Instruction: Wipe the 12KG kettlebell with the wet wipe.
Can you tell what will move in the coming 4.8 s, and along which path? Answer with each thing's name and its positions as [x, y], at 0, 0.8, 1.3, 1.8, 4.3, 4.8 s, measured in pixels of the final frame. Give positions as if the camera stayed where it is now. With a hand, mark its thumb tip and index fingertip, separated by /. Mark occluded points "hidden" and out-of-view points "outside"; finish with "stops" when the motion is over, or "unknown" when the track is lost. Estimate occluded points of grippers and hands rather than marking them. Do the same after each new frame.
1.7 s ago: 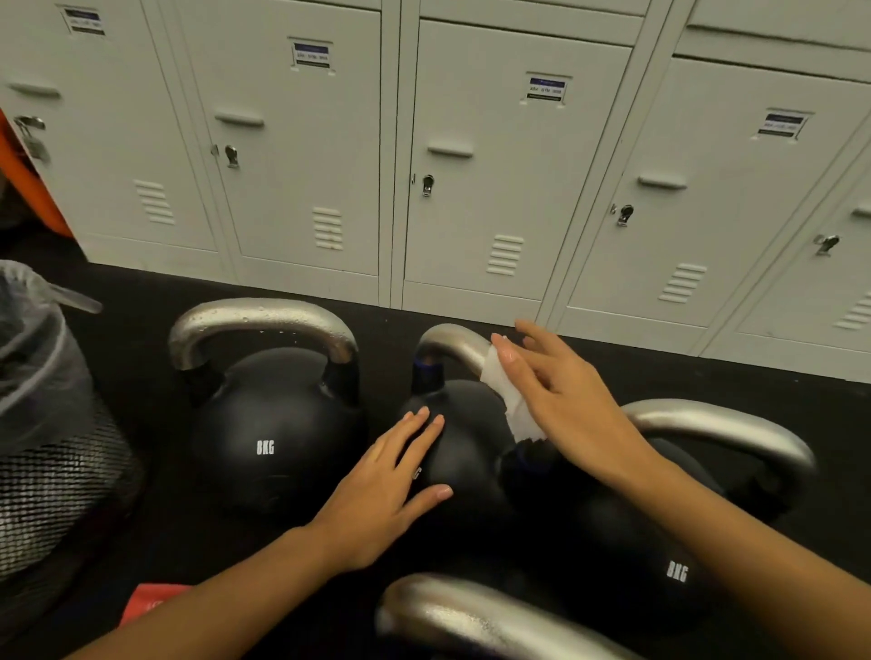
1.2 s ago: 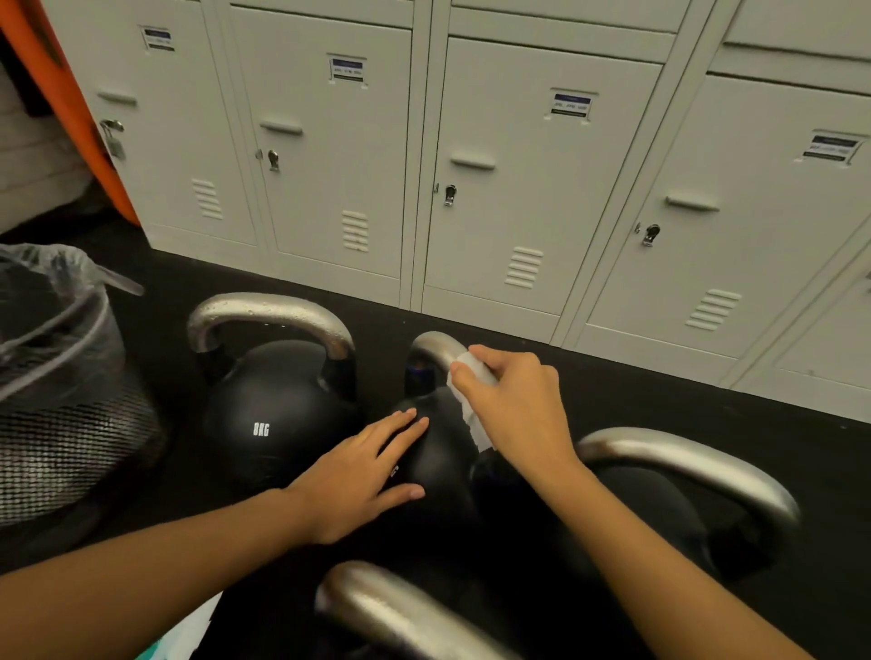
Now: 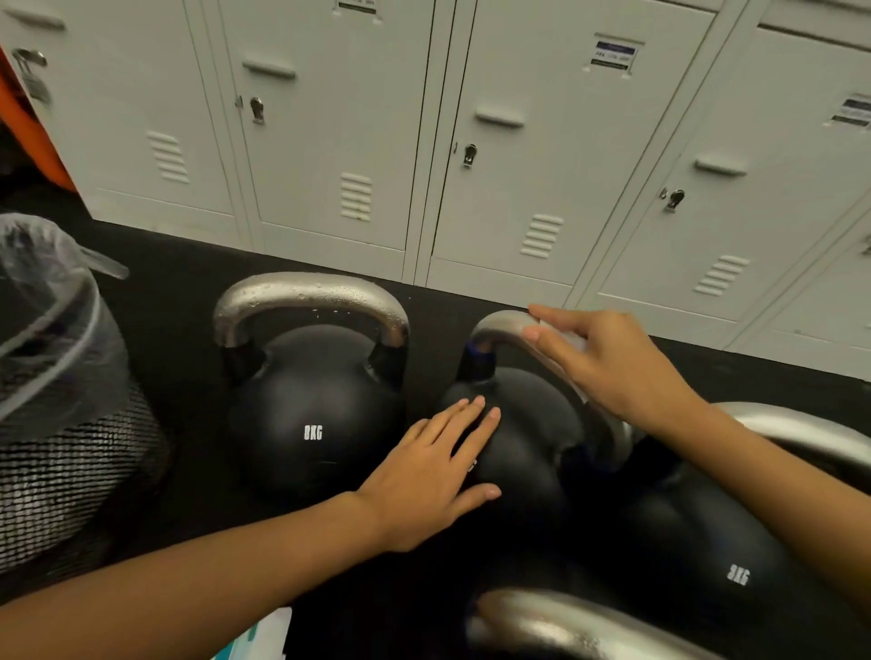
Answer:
white wet wipe: [561, 346] [624, 422] [611, 438] [613, 438] hidden hidden
left hand: [499, 484]/[494, 405] [499, 486]/[495, 405] [497, 487]/[495, 406] [496, 489]/[496, 406] [475, 391]/[468, 386] [490, 391]/[466, 375]
right hand: [528, 325]/[526, 302] [599, 346]/[556, 390] [611, 366]/[556, 410] [614, 390]/[568, 407] unknown

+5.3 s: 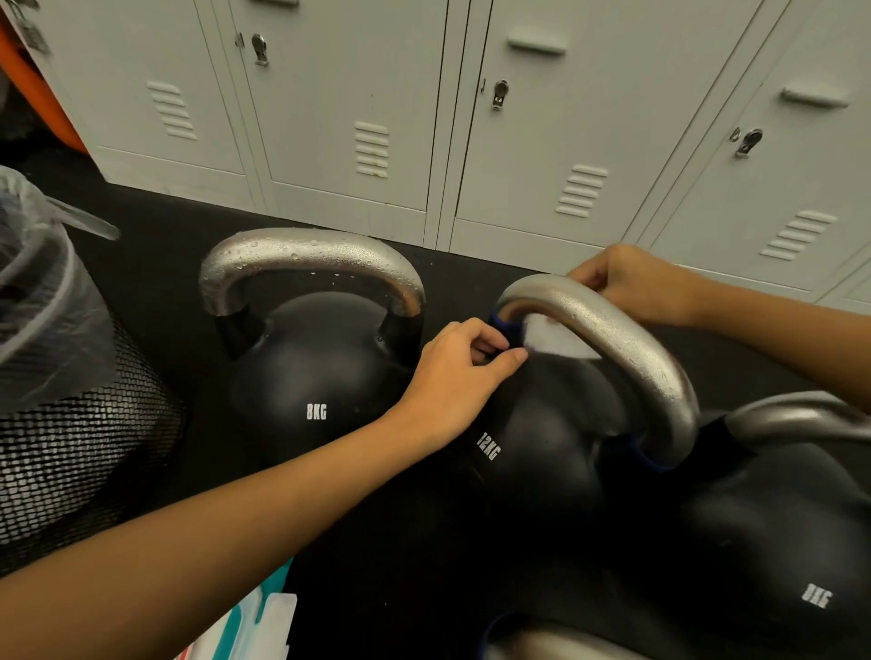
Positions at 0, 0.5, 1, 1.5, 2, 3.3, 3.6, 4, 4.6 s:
white wet wipe: [555, 336] [541, 219] [499, 299] [486, 353] [499, 332] [485, 323] [488, 330] [516, 327] [519, 325]
left hand: [524, 351]/[509, 345] [514, 222]/[509, 169] [465, 258]/[475, 264] [454, 321]/[468, 308] [467, 323]/[479, 314] [475, 359]/[492, 337] [516, 359]/[501, 330] [521, 330]/[497, 292] [510, 285]/[520, 294]
right hand: [555, 314]/[548, 317] [517, 222]/[527, 194] [513, 312]/[521, 273] [510, 368]/[509, 366] [503, 337]/[519, 330] [489, 323]/[496, 321] [495, 345]/[473, 343] [637, 283]/[602, 278] [673, 313]/[637, 368]

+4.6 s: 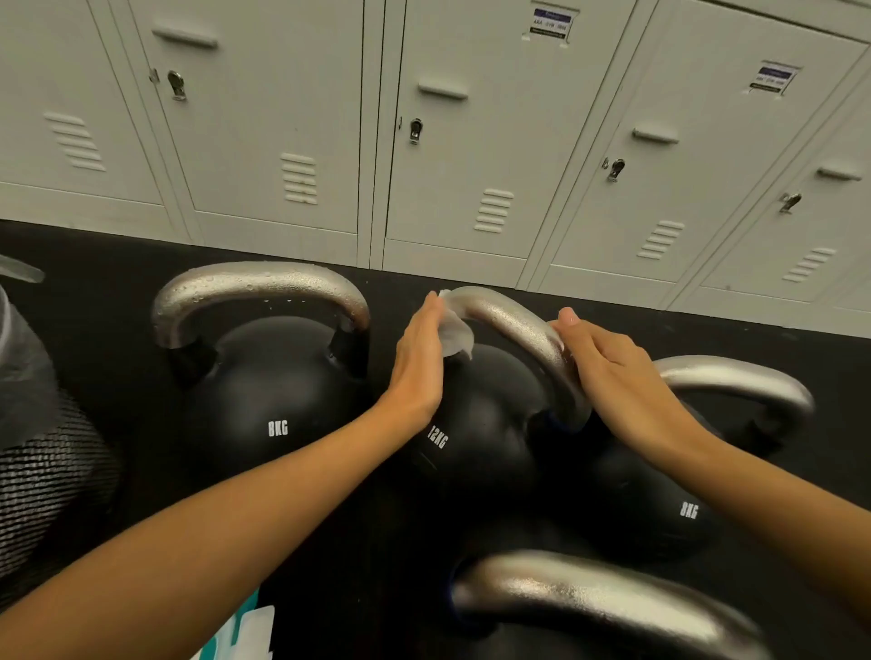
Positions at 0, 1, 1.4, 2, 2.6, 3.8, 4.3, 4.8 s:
white wet wipe: [453, 331] [429, 354] [454, 372] [517, 392] [550, 411] [546, 426] [567, 340] [658, 323]
left hand: [442, 297]/[451, 305] [436, 326]/[444, 365] [459, 381]/[437, 350] [519, 363]/[532, 389] [548, 383]/[570, 406] [540, 404]/[563, 423] [562, 314]/[593, 307] [482, 278]/[500, 268]
right hand: [564, 310]/[546, 355] [582, 313]/[532, 341] [579, 313]/[536, 338] [579, 313]/[530, 333] [604, 327]/[561, 357] [597, 328]/[553, 350] [610, 335]/[576, 291] [680, 276]/[682, 289]

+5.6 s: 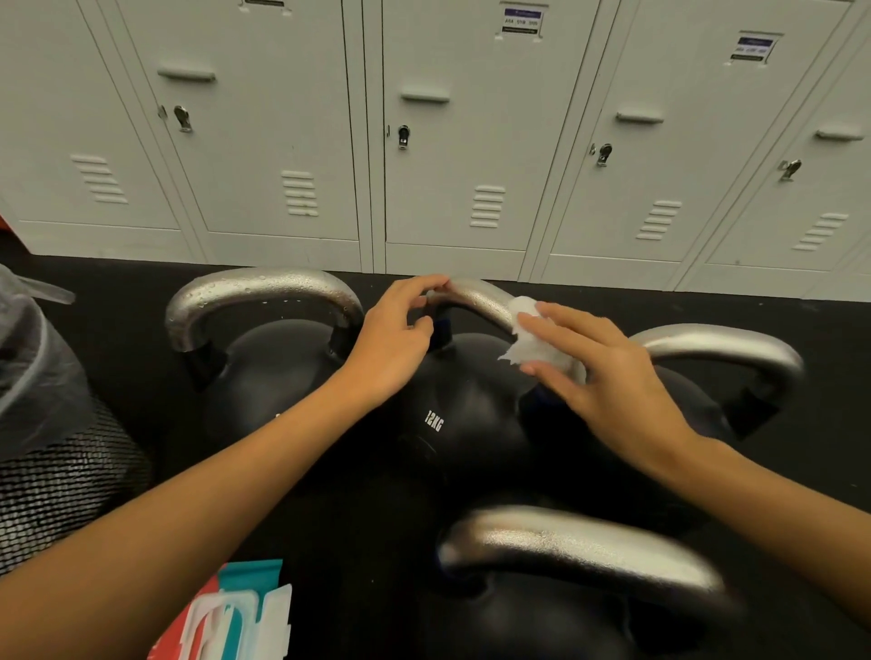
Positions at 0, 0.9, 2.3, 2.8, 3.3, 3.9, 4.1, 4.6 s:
white wet wipe: [533, 340] [482, 296] [478, 304] [494, 308] [501, 336] [504, 318] [466, 291] [540, 355]
left hand: [424, 319]/[450, 274] [416, 324]/[426, 277] [435, 404]/[431, 366] [435, 408]/[434, 371] [438, 415]/[434, 373] [441, 413]/[436, 372] [453, 433]/[438, 369] [450, 445]/[440, 365]
right hand: [529, 369]/[521, 313] [506, 348]/[474, 307] [459, 290]/[461, 289] [501, 340]/[480, 284] [481, 288]/[507, 340] [506, 346]/[493, 305] [469, 315]/[446, 280] [541, 396]/[511, 359]

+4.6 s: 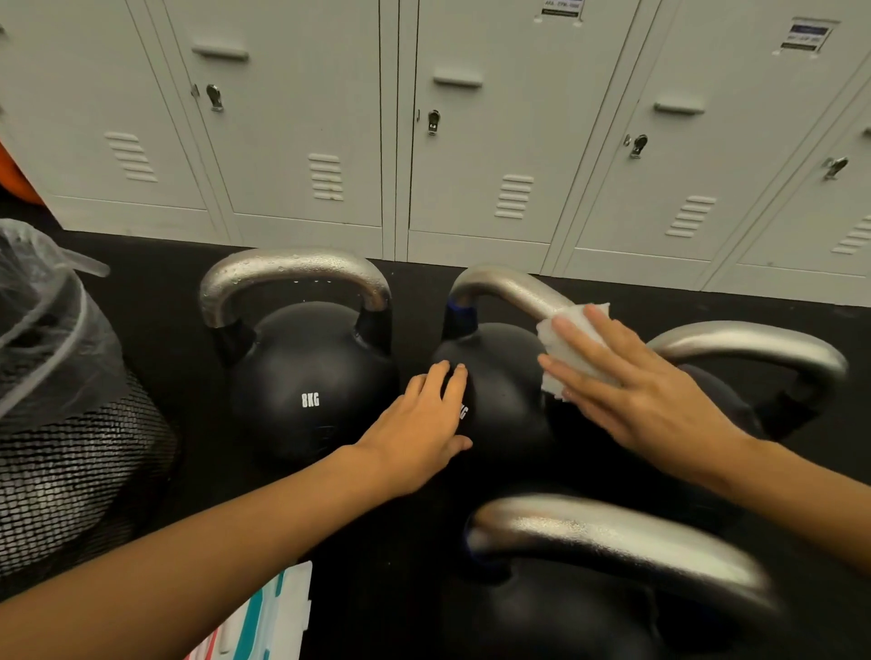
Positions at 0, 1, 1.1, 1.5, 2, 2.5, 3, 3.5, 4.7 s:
white wet wipe: [572, 347] [459, 328] [460, 330] [452, 321] [451, 328] [464, 290] [528, 300] [595, 395] [540, 306]
left hand: [474, 433]/[467, 353] [475, 437]/[464, 359] [472, 438]/[461, 360] [472, 441]/[462, 361] [470, 452]/[464, 361] [473, 453]/[463, 363] [480, 431]/[464, 360] [479, 402]/[462, 361] [452, 337]/[449, 294]
right hand: [571, 388]/[541, 350] [458, 334]/[439, 323] [457, 338]/[434, 328] [444, 325]/[454, 299] [440, 337]/[448, 305] [454, 302]/[475, 297] [518, 286]/[510, 308] [576, 409]/[589, 349] [529, 320]/[528, 272]

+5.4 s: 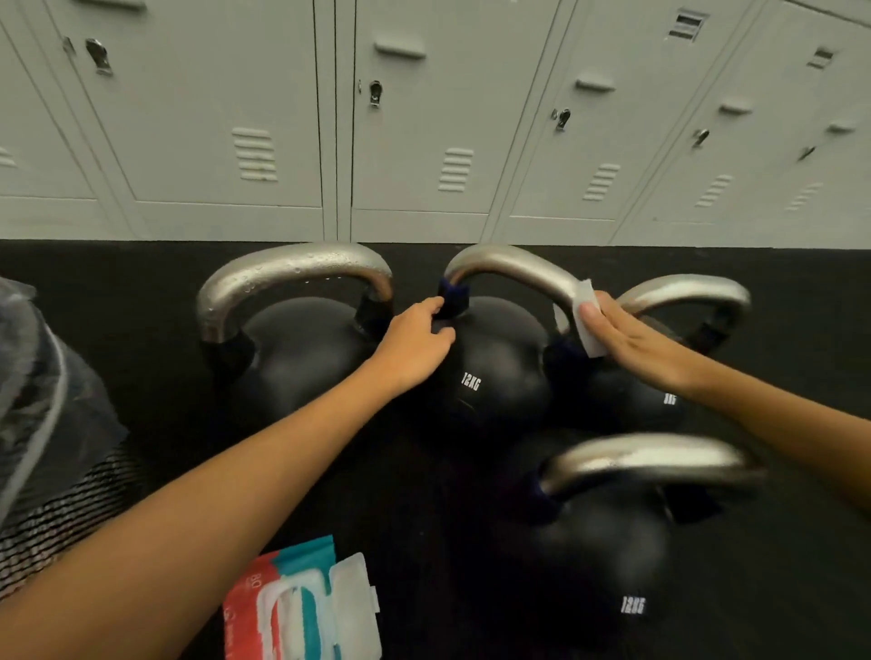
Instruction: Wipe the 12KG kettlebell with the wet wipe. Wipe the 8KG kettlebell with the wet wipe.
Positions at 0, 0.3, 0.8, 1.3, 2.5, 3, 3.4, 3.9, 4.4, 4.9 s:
white wet wipe: [585, 318] [586, 356] [582, 343] [601, 257] [398, 284] [390, 296] [421, 260] [431, 265] [422, 265] [416, 264]
left hand: [451, 326]/[442, 292] [451, 324]/[438, 288] [446, 335]/[445, 303] [432, 338]/[436, 313] [337, 367]/[335, 324] [342, 359]/[334, 322] [377, 320]/[381, 303] [411, 254]/[426, 263] [389, 253]/[403, 255] [377, 256]/[374, 250]
right hand: [578, 309]/[554, 312] [573, 375]/[564, 358] [571, 369]/[558, 333] [597, 257]/[576, 232] [429, 264]/[382, 258] [393, 258]/[367, 273] [448, 232]/[428, 244] [422, 220]/[412, 239] [457, 252]/[442, 248] [418, 257]/[412, 261]

